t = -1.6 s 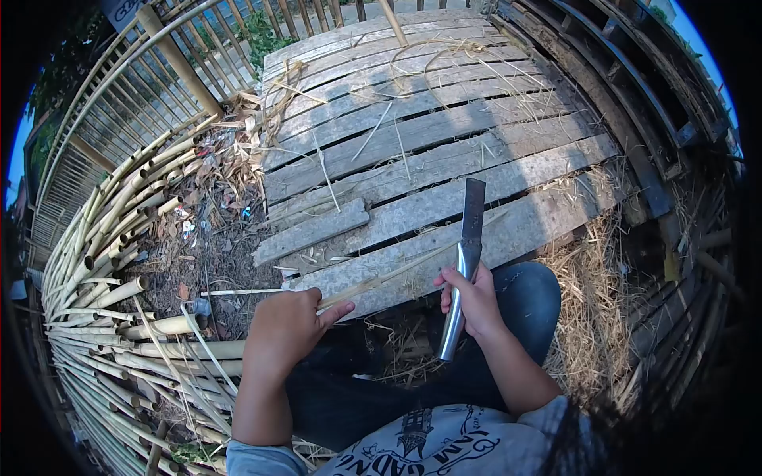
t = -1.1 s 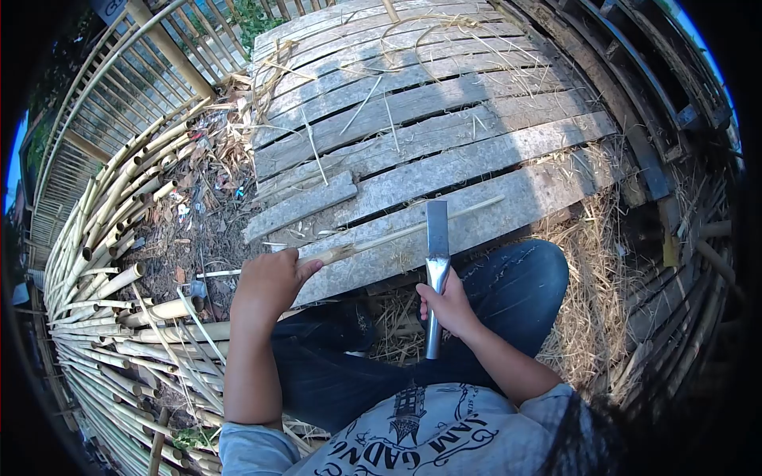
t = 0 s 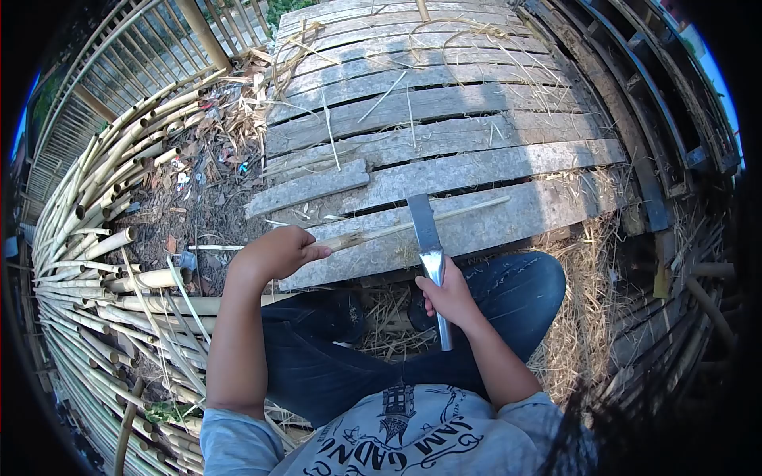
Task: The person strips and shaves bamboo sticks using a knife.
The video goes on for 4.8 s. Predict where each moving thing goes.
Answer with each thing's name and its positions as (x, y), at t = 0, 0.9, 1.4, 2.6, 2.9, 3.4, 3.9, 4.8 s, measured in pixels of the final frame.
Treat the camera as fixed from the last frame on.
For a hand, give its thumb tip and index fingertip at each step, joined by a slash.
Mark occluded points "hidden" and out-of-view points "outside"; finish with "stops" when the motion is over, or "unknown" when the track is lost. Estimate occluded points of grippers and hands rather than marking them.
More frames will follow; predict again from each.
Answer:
steel-handled knife: (432, 258) (445, 260) (463, 247) (454, 249) (473, 232) (476, 238) (468, 243) (433, 255)
thin bamboo stick: (393, 230) (404, 232) (410, 227) stops
left hand: (331, 251)/(304, 260) (343, 253)/(318, 254) (353, 252)/(325, 255) (349, 248)/(324, 253) (351, 244)/(330, 252) (347, 247)/(325, 255) stops
right hand: (418, 279)/(425, 263) (430, 282)/(439, 265) (442, 268)/(452, 256) (441, 269)/(448, 264) (461, 244)/(466, 246) (463, 251)/(469, 251) (453, 258)/(465, 254) (421, 273)/(432, 269)

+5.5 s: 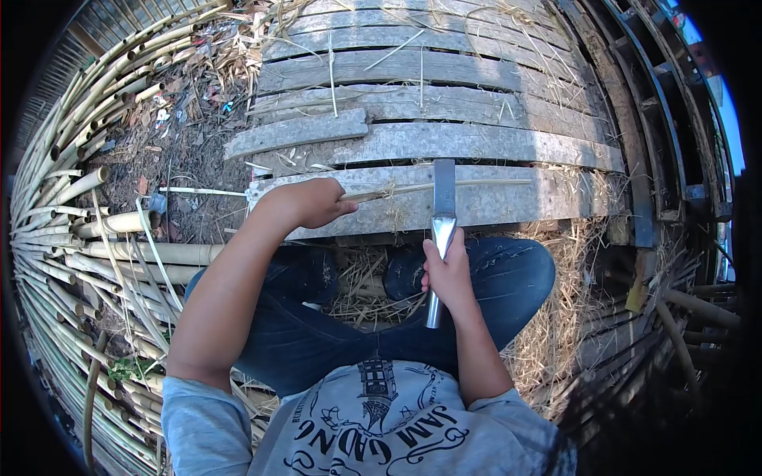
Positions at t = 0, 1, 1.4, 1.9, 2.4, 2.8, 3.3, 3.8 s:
steel-handled knife: (443, 225) (449, 224) (429, 236) (430, 238) (428, 239) (436, 231) (431, 233) (440, 223)
thin bamboo stick: (414, 188) (424, 193) (440, 197) (436, 182) (436, 189) (445, 191) (440, 195) (410, 202)
left hand: (356, 206)/(326, 212) (371, 219)/(340, 223) (366, 235)/(340, 228) (357, 236)/(341, 219) (354, 240)/(342, 222) (351, 238)/(339, 221) (349, 242)/(335, 226) (343, 219)/(321, 220)
right hand: (426, 242)/(438, 240) (431, 239)/(440, 239) (412, 257)/(424, 254) (414, 261)/(424, 256) (413, 262)/(424, 257) (419, 251)/(430, 247) (416, 253)/(429, 250) (438, 258)/(448, 232)

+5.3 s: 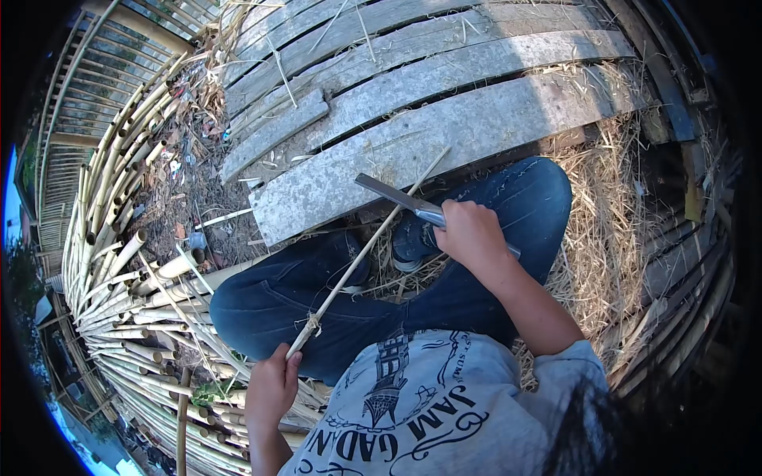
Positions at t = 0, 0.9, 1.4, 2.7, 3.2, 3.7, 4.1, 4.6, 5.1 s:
steel-handled knife: (426, 211) (400, 219) (442, 176) (420, 194) (421, 192) (439, 180) (392, 226) (409, 203) (400, 245)
left hand: (295, 354)/(290, 364) (300, 344)/(298, 354) (298, 346)/(298, 357) (546, 468)/(587, 434) outside/(593, 455) (304, 350)/(277, 325) (295, 357)/(270, 351) (281, 360)/(273, 362) (307, 344)/(297, 352)
right hand: (441, 228)/(450, 223) (425, 230)/(431, 224) (462, 189)/(467, 186) (434, 216)/(446, 210) (432, 213)/(443, 208) (432, 196)/(441, 200) (396, 243)/(408, 231) (416, 205)/(417, 230) (397, 259)/(425, 251)

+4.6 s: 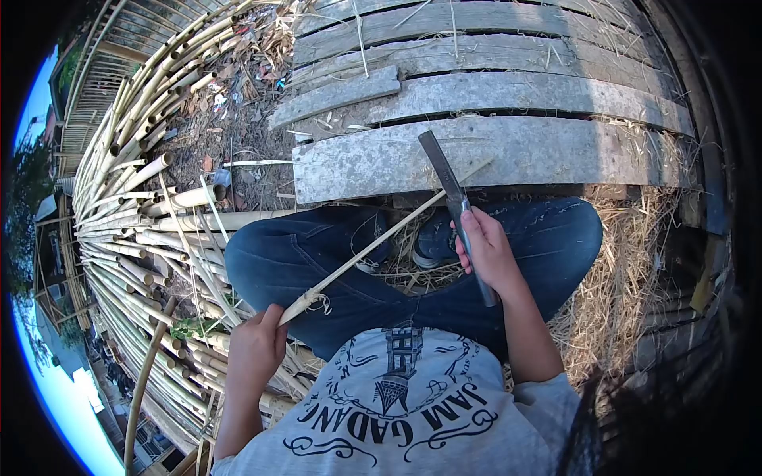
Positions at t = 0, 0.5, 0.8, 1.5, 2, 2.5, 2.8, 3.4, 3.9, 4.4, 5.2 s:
steel-handled knife: (457, 205) (437, 243) (403, 262) (416, 254) (388, 260) (389, 264) (455, 218) (406, 248) (406, 240) (386, 257) (421, 219)
thin bamboo stick: (379, 242) (393, 241) (398, 234) (400, 226) (399, 225) (393, 222) (394, 225) (395, 223) (400, 221) (392, 222) (386, 223)
left hand: (285, 321)/(276, 321) (315, 312)/(303, 317) (319, 306)/(308, 310) (323, 303)/(313, 308) (324, 302)/(316, 307) (323, 303)/(314, 309) stops
right hand: (464, 209)/(456, 233) (432, 255)/(459, 255) (396, 274)/(428, 272) (405, 273)/(442, 261) (380, 280)/(415, 270) (378, 281)/(415, 274) (442, 229)/(474, 240) (392, 264)/(433, 260) (392, 258)/(433, 255) (384, 265)/(428, 265) (408, 234)/(449, 237)

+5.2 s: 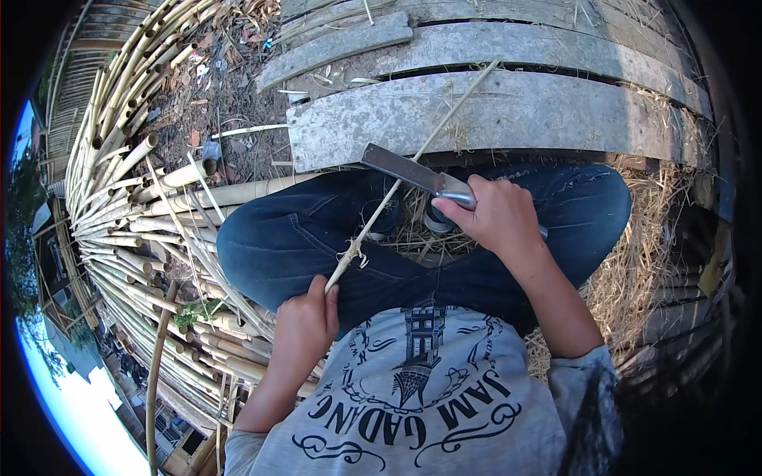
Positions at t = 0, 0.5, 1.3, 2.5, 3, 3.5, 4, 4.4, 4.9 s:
steel-handled knife: (446, 187) (429, 204) (411, 218) (411, 215) (475, 161) (428, 195) (500, 136) (456, 164) (464, 163)
right hand: (433, 205)/(477, 206) (418, 223)/(463, 221) (400, 237)/(446, 230) (399, 236)/(444, 228) (462, 177)/(500, 187) (417, 218)/(464, 201) (490, 145)/(526, 164) (447, 176)/(488, 178) (453, 177)/(496, 186)

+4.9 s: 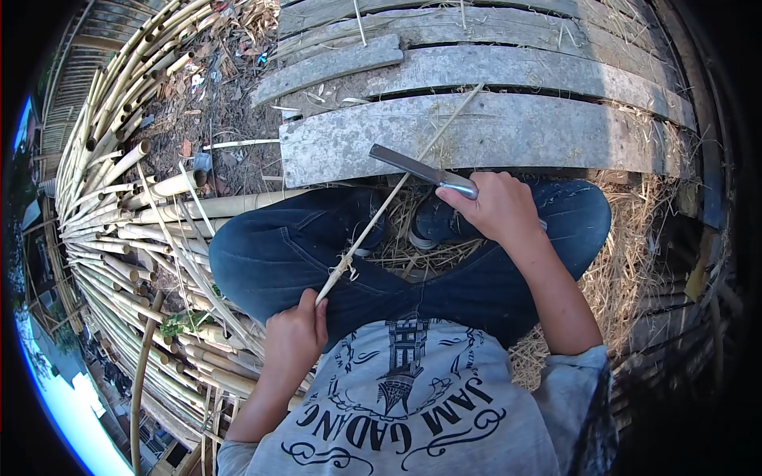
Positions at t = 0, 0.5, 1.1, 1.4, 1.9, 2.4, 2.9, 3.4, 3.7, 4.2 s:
steel-handled knife: (448, 181) (441, 186) (457, 187) (484, 160) (483, 150) (480, 155) (508, 122) (524, 154) (528, 165) (528, 181)
thin bamboo stick: (392, 198) (399, 205) (400, 202) (398, 201) (397, 196) (398, 192) (397, 200) (413, 235) (414, 229) (410, 229)
left hand: (322, 301)/(314, 309) (323, 306)/(316, 311) (326, 303)/(317, 309) (323, 306)/(314, 312) (325, 304)/(314, 311) (322, 301)/(314, 307) (322, 303)/(315, 309) (326, 329)/(311, 328) (319, 324)/(311, 321) (321, 326)/(309, 318)
right hand: (436, 195)/(478, 203) (431, 198)/(473, 205) (447, 199)/(487, 201) (473, 170)/(511, 187) (471, 159)/(510, 176) (471, 163)/(510, 178) (502, 130)/(528, 154) (530, 165)/(529, 177) (527, 174)/(524, 186) (524, 192)/(519, 200)

